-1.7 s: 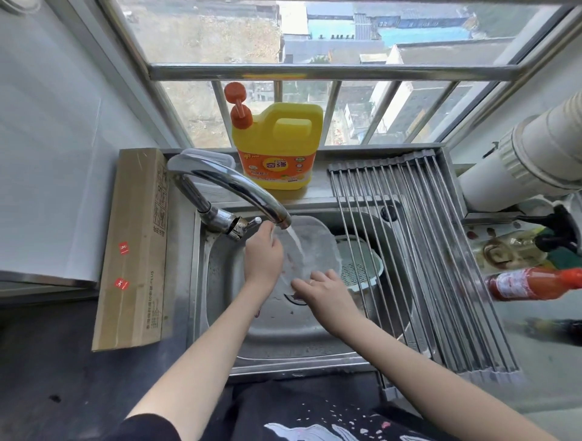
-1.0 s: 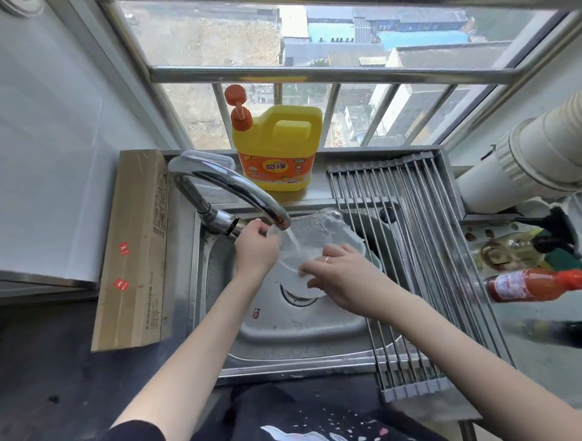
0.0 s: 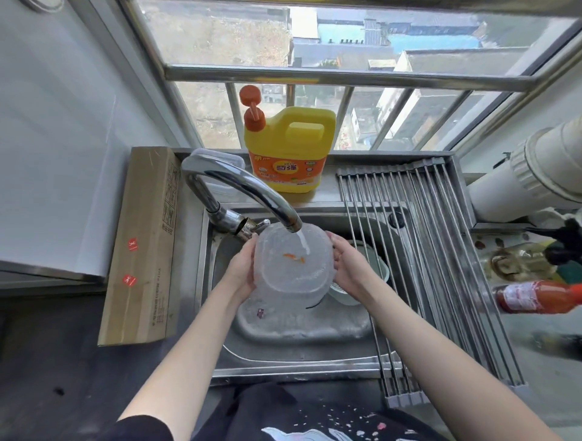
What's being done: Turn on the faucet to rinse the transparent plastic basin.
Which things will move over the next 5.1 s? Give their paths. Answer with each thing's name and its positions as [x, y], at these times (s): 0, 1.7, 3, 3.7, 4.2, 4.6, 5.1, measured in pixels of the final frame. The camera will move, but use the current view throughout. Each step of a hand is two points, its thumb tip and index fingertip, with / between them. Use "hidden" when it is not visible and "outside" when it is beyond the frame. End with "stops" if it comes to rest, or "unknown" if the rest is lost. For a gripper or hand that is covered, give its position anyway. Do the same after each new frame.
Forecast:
transparent plastic basin: [294, 265] [301, 262] [312, 251] [321, 244] [308, 243] [324, 245] [310, 255]
left hand: [260, 234]/[279, 243] [268, 234]/[275, 243] [269, 234]/[274, 243] [322, 227]/[331, 222] [265, 213]/[288, 216] [288, 239]/[313, 244] [261, 231]/[281, 234]
right hand: [325, 236]/[319, 234] [290, 240]/[305, 214] [301, 254]/[343, 214] [343, 253]/[331, 259] [339, 221]/[331, 215] [368, 230]/[345, 233] [350, 230]/[325, 232]

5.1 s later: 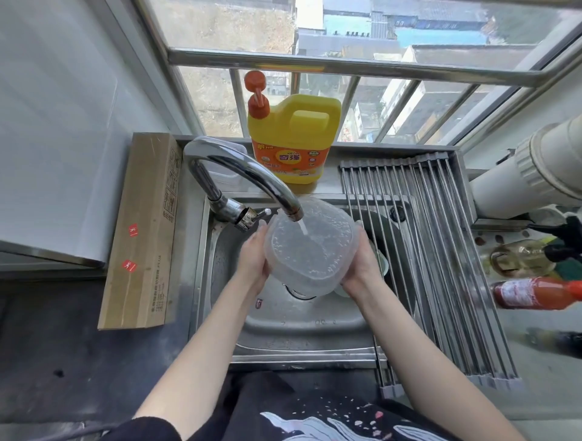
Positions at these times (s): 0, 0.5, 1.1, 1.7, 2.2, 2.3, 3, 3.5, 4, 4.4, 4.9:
transparent plastic basin: [311, 246] [310, 236] [300, 251] [280, 261] [300, 251] [299, 261] [308, 287] [359, 284] [358, 286] [376, 262] [402, 181]
left hand: [262, 221]/[282, 224] [270, 227]/[295, 227] [280, 249]/[296, 247] [245, 265]/[260, 264] [264, 243]/[302, 267] [254, 234]/[298, 257] [279, 326]/[295, 284] [290, 307]/[340, 296] [289, 298]/[290, 273] [334, 251]/[325, 242] [403, 180]/[370, 172]
right hand: [352, 222]/[327, 223] [346, 248]/[339, 249] [346, 227]/[331, 244] [314, 241]/[309, 248] [323, 243]/[319, 266] [297, 269]/[312, 283] [369, 259]/[337, 289] [391, 254]/[372, 266] [394, 248]/[391, 277] [409, 250]/[415, 244] [435, 173]/[433, 162]

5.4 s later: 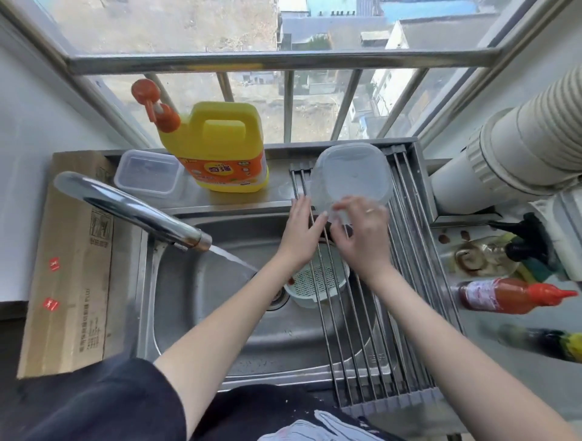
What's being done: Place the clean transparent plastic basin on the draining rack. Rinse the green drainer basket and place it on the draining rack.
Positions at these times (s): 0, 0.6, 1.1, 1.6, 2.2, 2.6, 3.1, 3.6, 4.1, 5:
green drainer basket: [317, 275] [311, 269] [269, 276] [244, 271] [243, 268] [242, 255] [244, 256] [237, 264] [239, 262] [245, 265]
left hand: [325, 214]/[308, 193] [214, 329]/[214, 320] [218, 318]/[222, 314] [170, 288]/[191, 305] [213, 312]/[219, 314] [230, 304]/[235, 304] [236, 313]/[240, 313] [175, 267]/[190, 288] [192, 264]/[194, 284] [193, 279]/[194, 290]
right hand: [336, 214]/[336, 205] [314, 328]/[303, 316] [275, 277]/[268, 276] [237, 295]/[233, 297] [243, 323]/[254, 292] [251, 309]/[234, 269] [254, 302]/[242, 282] [279, 296]/[270, 292] [286, 289]/[282, 290] [266, 295]/[250, 258]

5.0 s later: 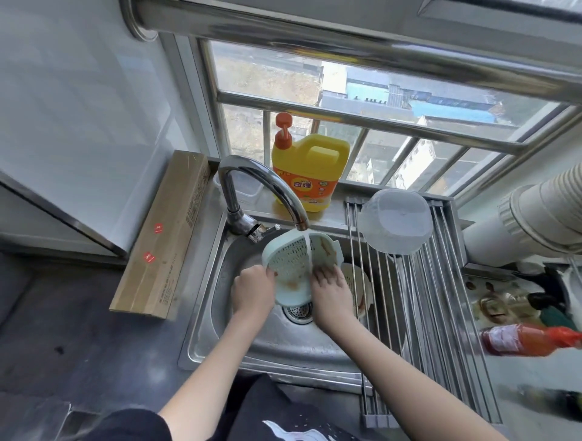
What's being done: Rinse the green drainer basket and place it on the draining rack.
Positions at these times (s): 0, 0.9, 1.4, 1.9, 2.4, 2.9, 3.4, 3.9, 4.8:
green drainer basket: [300, 266] [301, 271] [300, 275] [292, 271] [270, 291] [289, 264] [310, 250] [296, 258] [304, 248]
left hand: [266, 261]/[260, 274] [267, 272]/[260, 290] [266, 280]/[258, 291] [254, 288]/[252, 292] [242, 296]/[240, 289] [254, 271]/[249, 282] [281, 261]/[280, 279] [268, 273]/[269, 287] [277, 266]/[277, 282]
right hand: [314, 295]/[307, 260] [316, 306]/[313, 269] [298, 325]/[283, 284] [328, 306]/[315, 284] [327, 323]/[311, 311] [321, 300]/[308, 275] [307, 287]/[306, 256] [301, 304]/[290, 275] [313, 279]/[315, 246]

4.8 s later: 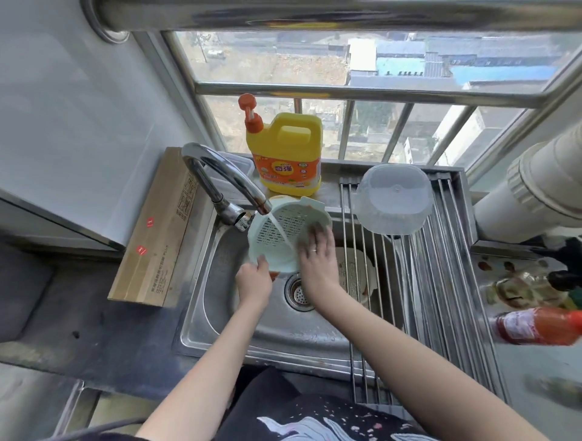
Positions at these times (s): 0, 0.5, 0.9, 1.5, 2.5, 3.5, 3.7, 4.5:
green drainer basket: [289, 234] [293, 231] [294, 246] [287, 262] [276, 287] [276, 257] [270, 258] [279, 256]
left hand: [260, 253]/[264, 268] [276, 255]/[280, 262] [264, 258]/[264, 271] [260, 236]/[244, 228] [257, 308]/[261, 312] [258, 289]/[260, 287] [254, 289]/[254, 288] [254, 285]/[255, 291]
right hand: [300, 265]/[301, 231] [310, 271]/[302, 265] [317, 279]/[306, 280] [316, 282]/[313, 288] [317, 293]/[292, 270] [294, 299]/[276, 264] [301, 294]/[272, 270] [282, 311]/[255, 280]

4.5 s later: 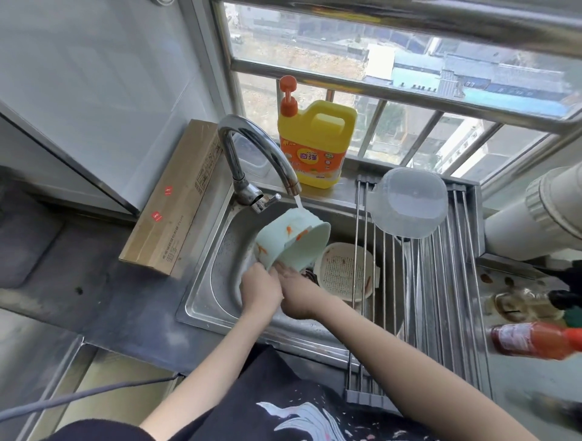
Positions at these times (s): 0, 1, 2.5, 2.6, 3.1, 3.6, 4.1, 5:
green drainer basket: [293, 241] [258, 238] [286, 273] [286, 280] [280, 274] [276, 266] [296, 248] [307, 249]
left hand: [267, 265]/[266, 271] [258, 271]/[260, 266] [263, 249]/[250, 251] [266, 248]/[254, 249] [267, 237]/[258, 237] [265, 228]/[246, 225] [254, 225]/[262, 238] [286, 208]/[278, 195]
right hand: [288, 295]/[265, 262] [315, 284]/[287, 247] [313, 240]/[317, 246] [309, 245]/[309, 245] [305, 222]/[306, 252] [288, 229]/[313, 246] [341, 233]/[332, 259] [333, 253]/[345, 252]

